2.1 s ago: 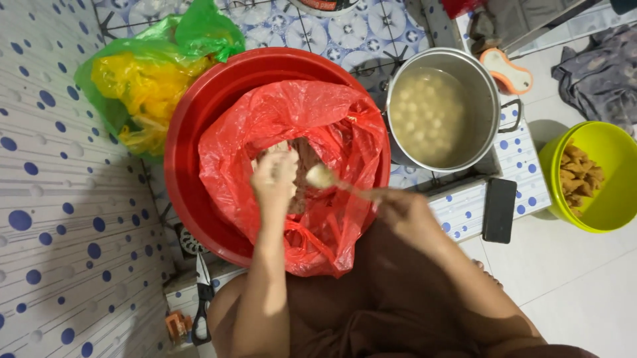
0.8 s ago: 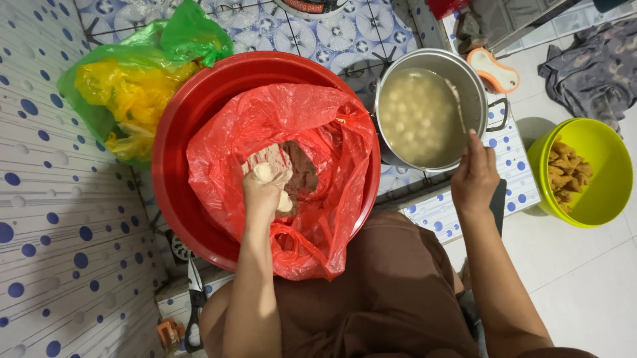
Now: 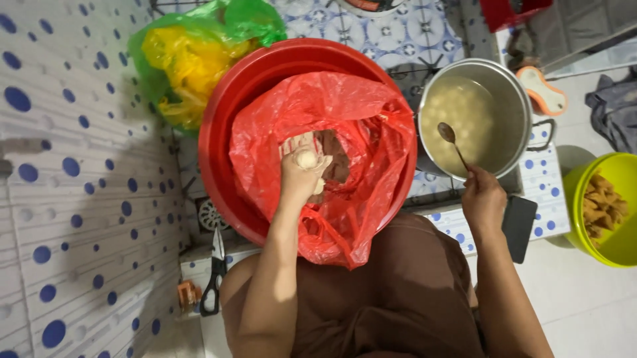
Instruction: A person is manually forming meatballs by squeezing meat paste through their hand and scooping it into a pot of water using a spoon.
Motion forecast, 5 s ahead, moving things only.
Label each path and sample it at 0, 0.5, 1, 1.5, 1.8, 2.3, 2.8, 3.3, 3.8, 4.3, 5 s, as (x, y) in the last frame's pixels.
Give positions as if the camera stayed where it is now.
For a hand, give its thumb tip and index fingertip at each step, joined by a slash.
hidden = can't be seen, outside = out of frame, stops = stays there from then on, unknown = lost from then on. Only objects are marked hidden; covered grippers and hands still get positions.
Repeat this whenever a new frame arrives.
metal spoon: (457, 148) (449, 152) (432, 145) (358, 160) (341, 167) (337, 174) (439, 160) (459, 155) (349, 197) (360, 186) (358, 173)
handful of meat paste: (311, 167) (310, 162) (309, 165) (312, 166) (313, 168) (311, 171) (316, 166) (313, 167) (315, 173) (328, 163) (311, 158)
pale meatball: (307, 158) (304, 156) (306, 153) (311, 160) (311, 161) (316, 163) (427, 139) hidden hidden hidden hidden
left hand: (329, 160)/(317, 158) (339, 156)/(328, 149) (344, 157)/(324, 159) (339, 159)/(328, 151) (335, 163)/(325, 156) (325, 169)/(322, 162) (329, 162)/(321, 167) (329, 160)/(320, 164) (302, 136)/(314, 149) (350, 155)/(343, 152) (315, 158)/(314, 142)
right hand: (474, 177)/(469, 169) (469, 180)/(463, 173) (446, 179)/(441, 168) (388, 189)/(382, 179) (369, 185)/(359, 179) (363, 195)/(353, 189) (457, 182)/(454, 176) (471, 178)/(466, 171) (376, 214)/(369, 208) (387, 201)/(378, 197) (377, 199)/(370, 190)

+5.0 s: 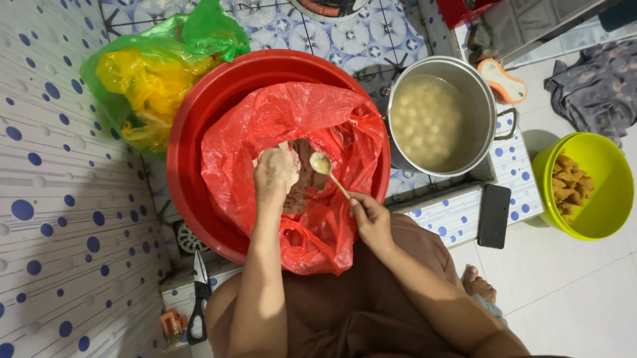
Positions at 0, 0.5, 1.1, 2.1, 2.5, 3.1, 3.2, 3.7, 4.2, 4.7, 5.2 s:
metal spoon: (333, 178) (349, 152) (345, 152) (345, 152) (344, 156) (345, 157) (343, 158) (319, 173) (314, 181) (384, 157) (477, 142)
handful of meat paste: (284, 168) (286, 174) (282, 171) (290, 172) (285, 174) (292, 178) (291, 175) (295, 179) (295, 179) (293, 175) (293, 170)
pale meatball: hidden hidden hidden hidden hidden (291, 167) (290, 169) (296, 171) (294, 169) (368, 141) (455, 143)
left hand: (288, 168)/(285, 152) (305, 164)/(296, 159) (298, 154)/(290, 154) (316, 163)/(305, 157) (298, 161)/(296, 161) (317, 168)/(305, 166) (307, 160)/(305, 163) (316, 171)/(302, 169) (312, 177)/(308, 171) (305, 170)/(301, 173) (308, 171)/(304, 172)
right hand: (354, 202)/(346, 194) (365, 176)/(358, 167) (362, 175)/(356, 167) (362, 175)/(356, 166) (363, 179)/(357, 171) (362, 181)/(357, 173) (363, 182)/(356, 173) (351, 194)/(339, 186) (344, 205)/(331, 196) (409, 179)/(407, 189) (485, 166)/(483, 159)

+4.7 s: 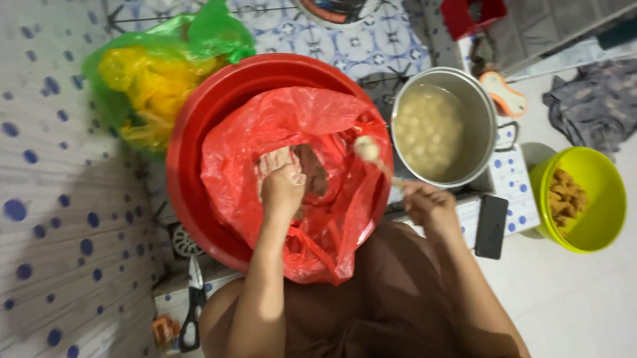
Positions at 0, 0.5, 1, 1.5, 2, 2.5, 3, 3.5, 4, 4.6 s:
metal spoon: (382, 167) (471, 155) (369, 182) (325, 198) (351, 173) (347, 156) stops
handful of meat paste: (290, 181) (290, 176) (284, 178) (291, 175) (274, 175) (284, 179) (285, 179) (288, 181) stops
pale meatball: (367, 150) (451, 155) hidden hidden hidden hidden hidden hidden hidden hidden
left hand: (302, 176)/(298, 179) (305, 177)/(301, 178) (298, 164)/(288, 169) (310, 168)/(307, 162) (272, 152)/(270, 156) (315, 175)/(292, 172) (305, 178)/(294, 169) (316, 176)/(306, 175) (330, 178)/(309, 179) (311, 176)/(300, 180)
right hand: (407, 190)/(404, 200) (479, 179)/(477, 172) (394, 202)/(387, 197) (350, 211)/(342, 208) (373, 197)/(367, 188) (365, 180)/(358, 169) stops

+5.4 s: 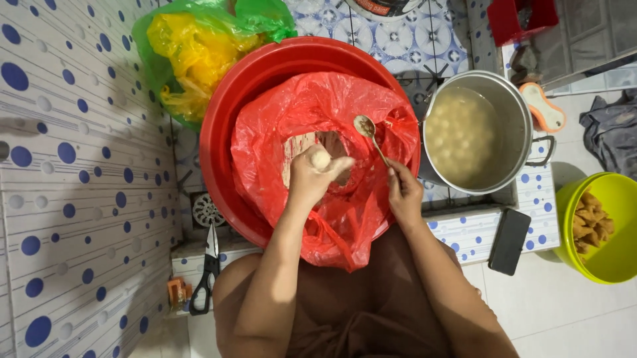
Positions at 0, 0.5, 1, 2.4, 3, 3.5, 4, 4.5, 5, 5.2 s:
metal spoon: (376, 144) (357, 157) (346, 172) (469, 168) (351, 200) (361, 202) (377, 188) (390, 184) stops
handful of meat paste: (317, 166) (322, 160) (319, 167) (311, 159) (326, 166) (311, 175) (293, 176) (307, 164) stops
pale meatball: (320, 159) (320, 158) (316, 160) (460, 144) hidden hidden hidden hidden hidden hidden
left hand: (350, 164)/(330, 165) (348, 166)/(334, 156) (338, 167)/(331, 161) (326, 158)/(322, 166) (351, 168)/(340, 158) (316, 158)/(313, 155) (311, 174)/(301, 170) (327, 161)/(320, 156) (330, 160)/(322, 163) (338, 162)/(328, 154)
right hand: (393, 171)/(387, 162) (388, 187)/(377, 176) (373, 199)/(360, 186) (478, 194)/(474, 184) (378, 212)/(368, 207) (390, 219)/(379, 213) (391, 214)/(385, 204) (404, 210)/(397, 201) stops

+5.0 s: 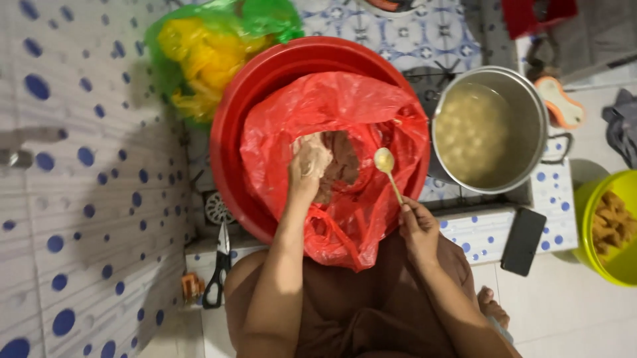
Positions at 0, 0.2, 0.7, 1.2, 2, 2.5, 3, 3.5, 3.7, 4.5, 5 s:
metal spoon: (392, 180) (392, 183) (392, 184) (392, 184) (395, 184) (348, 174) (350, 183) (467, 155) (469, 154) (359, 184) (350, 185)
handful of meat paste: (313, 159) (310, 162) (314, 171) (319, 168) (319, 170) (319, 173) (322, 175) (323, 171) (322, 171) (322, 179) (319, 173)
pale meatball: hidden hidden (314, 161) (317, 164) (316, 166) (318, 169) (329, 170) (455, 134) (455, 140) hidden hidden
left hand: (331, 155)/(323, 158) (339, 156)/(329, 149) (353, 164)/(334, 162) (340, 167)/(327, 158) (340, 169)/(328, 155) (333, 164)/(328, 165) (336, 171)/(332, 169) (338, 171)/(327, 176) (335, 170)/(327, 175) (330, 164)/(312, 163) (319, 154)/(314, 155)
right hand: (407, 208)/(402, 198) (405, 207)/(401, 198) (405, 208)/(401, 198) (405, 208)/(400, 198) (410, 214)/(405, 202) (379, 200)/(365, 189) (375, 206)/(367, 200) (481, 181)/(476, 175) (479, 175)/(476, 168) (382, 205)/(374, 202) (372, 207)/(363, 198)

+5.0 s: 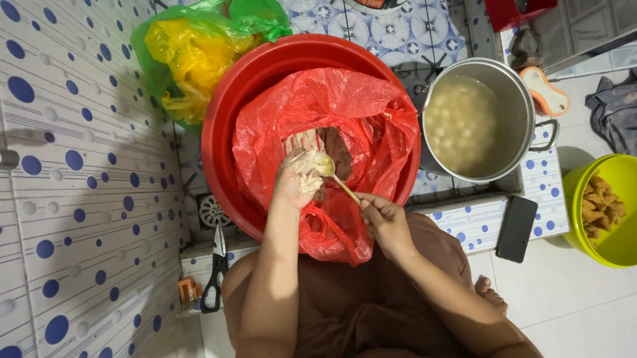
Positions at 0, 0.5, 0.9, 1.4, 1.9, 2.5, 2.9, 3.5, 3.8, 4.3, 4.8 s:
metal spoon: (341, 183) (335, 186) (327, 196) (341, 173) (335, 192) (329, 191) (336, 183) (344, 168) (333, 176) (337, 198) (329, 197)
handful of meat paste: (310, 172) (305, 172) (296, 174) (306, 163) (299, 173) (295, 170) (306, 167) (308, 164) (307, 167) stops
left hand: (309, 153)/(304, 155) (305, 149)/(298, 153) (292, 146)/(288, 152) (283, 141)/(308, 147) (274, 142)/(283, 166) (272, 150)/(282, 156) (283, 147)/(304, 146) (285, 147)/(309, 141) (282, 148)/(307, 140) (271, 147)/(309, 135) (273, 149)/(314, 138)
right hand: (364, 203)/(355, 195) (362, 217)/(351, 204) (353, 224)/(340, 210) (376, 209)/(360, 196) (360, 218)/(349, 208) (353, 221)/(341, 208) (369, 208)/(351, 197) (375, 196)/(362, 185) (359, 210)/(345, 191) (363, 217)/(351, 210) (348, 213)/(337, 206)

